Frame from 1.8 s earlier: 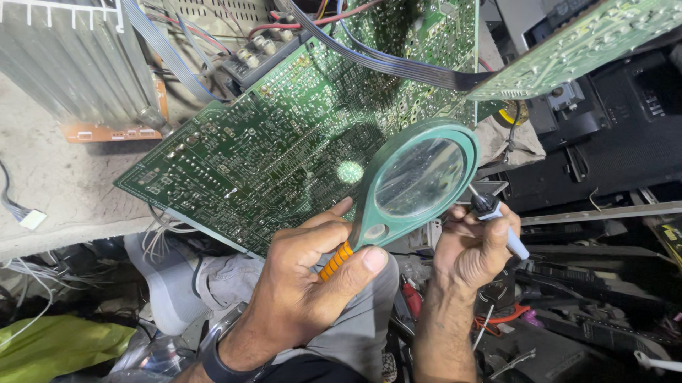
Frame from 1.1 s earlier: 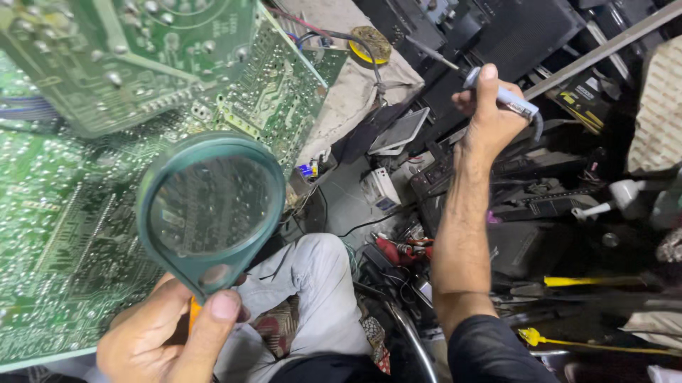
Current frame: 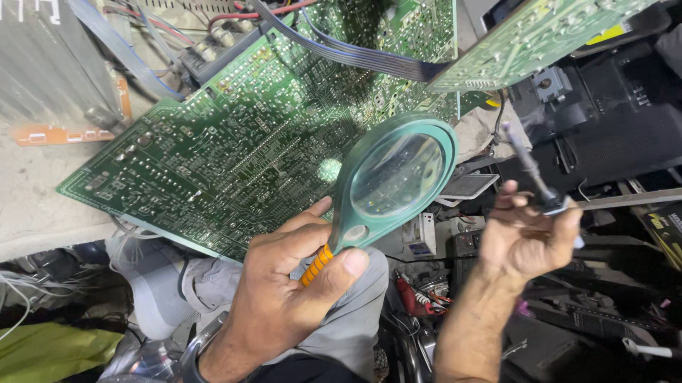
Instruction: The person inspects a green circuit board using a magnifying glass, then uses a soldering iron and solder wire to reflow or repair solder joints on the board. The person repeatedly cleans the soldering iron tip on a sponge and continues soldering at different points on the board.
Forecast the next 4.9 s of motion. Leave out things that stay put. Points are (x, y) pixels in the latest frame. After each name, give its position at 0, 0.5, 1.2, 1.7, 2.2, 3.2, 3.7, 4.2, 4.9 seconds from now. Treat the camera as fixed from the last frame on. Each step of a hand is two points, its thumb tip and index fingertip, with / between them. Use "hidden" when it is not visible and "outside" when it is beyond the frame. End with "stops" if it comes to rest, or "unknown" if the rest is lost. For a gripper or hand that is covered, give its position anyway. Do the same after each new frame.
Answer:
soldering iron with pale blue handle: (552, 202) (465, 199) (459, 194) (460, 193) (462, 191) (455, 198) (462, 194) stops
right hand: (583, 216)/(552, 214) (487, 211)/(471, 203) (475, 205)/(466, 195) (479, 204)/(471, 192) (478, 204)/(473, 193) (462, 212)/(463, 196) (474, 212)/(473, 196) (470, 205)/(468, 194) (468, 205)/(466, 193)

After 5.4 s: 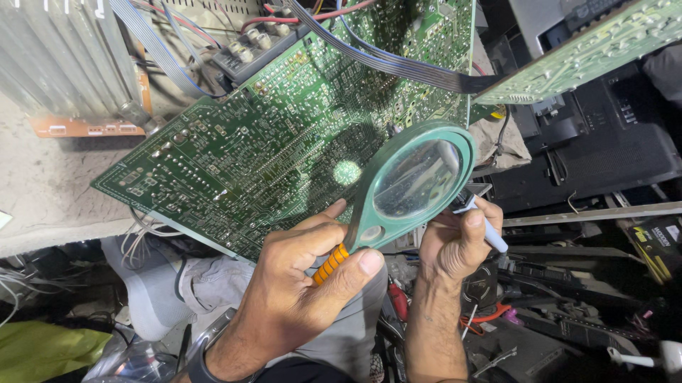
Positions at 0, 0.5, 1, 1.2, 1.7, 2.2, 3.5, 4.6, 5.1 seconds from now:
soldering iron with pale blue handle: (465, 202) (466, 200) (471, 194) (473, 190) (475, 187) (488, 195) (467, 191) (453, 225) (457, 224)
left hand: (375, 261)/(376, 243) (375, 259)/(376, 247) (372, 259)/(369, 250) (373, 259)/(365, 258) (375, 256)/(369, 253) (372, 255)/(374, 236) (371, 257)/(367, 250) stops
right hand: (478, 218)/(475, 206) (477, 214)/(474, 203) (485, 208)/(484, 193) (489, 202)/(488, 187) (490, 200)/(489, 186) (508, 212)/(498, 199) (484, 206)/(484, 193) (440, 246)/(467, 243) (444, 247)/(471, 244)

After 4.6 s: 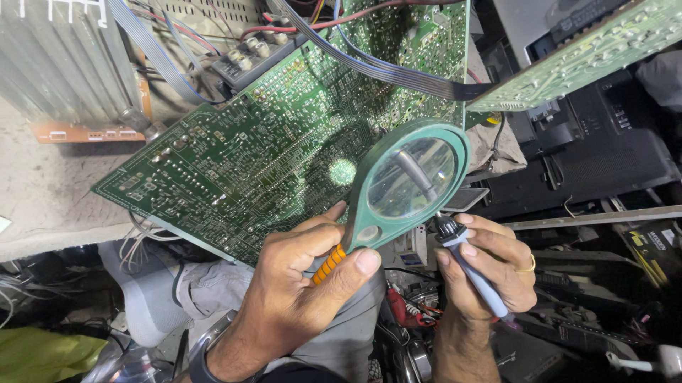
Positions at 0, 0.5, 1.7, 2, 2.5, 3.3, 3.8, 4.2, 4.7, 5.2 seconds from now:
green magnifying glass with orange handle: (394, 197) (394, 196) (394, 198) (394, 198) (394, 197) (384, 223) (386, 223) (389, 220) (391, 216) (396, 219)
soldering iron with pale blue handle: (449, 230) (453, 229) (451, 230) (447, 234) (494, 244) (492, 253) (485, 256) (479, 253) stops
left hand: (373, 258)/(367, 255) (373, 257)/(364, 259) (370, 258)/(359, 263) (370, 259)/(357, 266) (369, 259)/(358, 261) (369, 286)/(366, 261) (366, 282)/(367, 256) (368, 279)/(369, 251) (370, 275)/(370, 246) (375, 277)/(373, 256)
right hand: (436, 252)/(463, 248) (441, 252)/(467, 249) (443, 254)/(466, 249) (431, 252)/(457, 252) (488, 267)/(515, 262) (489, 275)/(501, 259) (500, 277)/(486, 264) (498, 276)/(484, 259) (497, 272)/(478, 256) (500, 273)/(484, 261)

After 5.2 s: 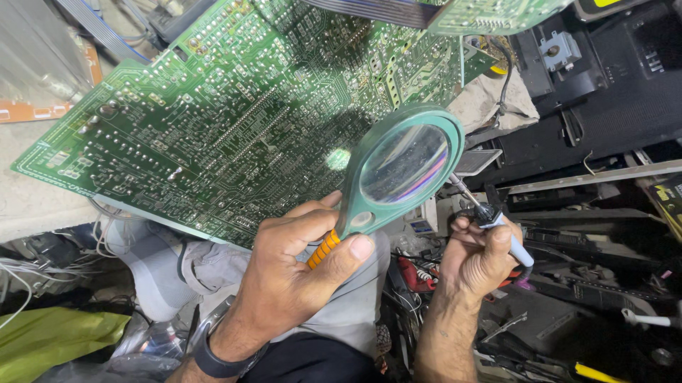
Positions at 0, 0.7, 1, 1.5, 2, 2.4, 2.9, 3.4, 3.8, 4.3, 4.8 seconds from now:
green magnifying glass with orange handle: (388, 183) (391, 179) (389, 175) (389, 173) (392, 168) (408, 160) (404, 152) (410, 153) (412, 156) (411, 160) (414, 137)
soldering iron with pale blue handle: (487, 215) (488, 214) (486, 211) (487, 211) (492, 200) (496, 208) (494, 212) (495, 210) (493, 210) stops
left hand: (367, 245)/(366, 223) (371, 242)/(371, 201) (369, 241)/(369, 208) (371, 238)/(372, 209) (375, 232)/(371, 217) (387, 225)/(389, 197) (387, 216)/(379, 206) (393, 214)/(386, 206) (394, 218)/(390, 205) (392, 221)/(394, 202) (391, 206)/(389, 185)
right hand: (508, 235)/(492, 224) (509, 234)/(493, 223) (507, 232)/(490, 219) (509, 234)/(489, 225) (523, 217)/(494, 212) (526, 222)/(501, 215) (527, 227)/(500, 225) (526, 223)/(500, 222) (525, 222)/(498, 224) (522, 222)/(497, 221) (517, 224)/(495, 221)

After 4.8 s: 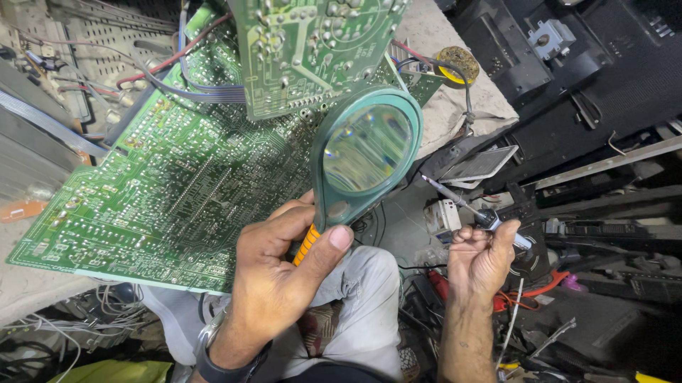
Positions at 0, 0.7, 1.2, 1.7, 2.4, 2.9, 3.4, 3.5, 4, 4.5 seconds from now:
green magnifying glass with orange handle: (357, 170) (350, 166) (343, 164) (341, 163) (335, 164) (326, 167) (320, 166) (319, 166) (314, 167) (313, 169)
soldering iron with pale blue handle: (487, 219) (485, 219) (486, 213) (485, 210) (483, 211) (482, 212) (479, 210) (479, 210) (478, 209) (474, 207)
left hand: (344, 237)/(345, 217) (339, 232)/(340, 205) (334, 232)/(334, 208) (332, 232)/(332, 203) (326, 233)/(327, 206) (320, 237)/(321, 210) (313, 236)/(315, 208) (313, 236)/(314, 209) (305, 236)/(311, 209) (307, 238)/(308, 219)
right hand: (517, 226)/(495, 226) (516, 227)/(491, 233) (512, 225)/(493, 226) (502, 223)/(492, 221) (506, 223)/(489, 220) (512, 223)/(489, 225) (510, 221)/(486, 223) (509, 220)/(486, 223) (507, 217)/(483, 218) (504, 212)/(477, 214)

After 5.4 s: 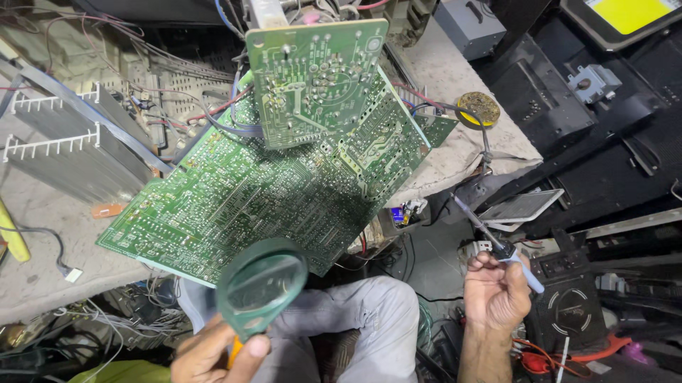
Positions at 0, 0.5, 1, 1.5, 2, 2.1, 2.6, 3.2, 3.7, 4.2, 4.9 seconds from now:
green magnifying glass with orange handle: (256, 300) (68, 329) (258, 354) (297, 343) (300, 335) stops
soldering iron with pale blue handle: (504, 252) (514, 255) (507, 264) (501, 268) (490, 258) (488, 241) (433, 144) (427, 141) stops
left hand: (259, 333)/(253, 307) (101, 360)/(131, 334) (284, 346)/(262, 330) (309, 364)/(298, 351) (310, 361)/(299, 343) (310, 363)/(300, 345) (308, 362)/(297, 350) (307, 361)/(299, 351) (307, 359)/(300, 348) (305, 361)/(299, 349) (307, 356)/(298, 347)
right hand: (521, 270)/(511, 261) (531, 273)/(527, 261) (528, 274)/(515, 270) (530, 279)/(508, 279) (516, 270)/(500, 260) (508, 255)/(495, 240) (450, 155)/(442, 144) (441, 156)/(438, 141) (438, 158)/(438, 141) stops

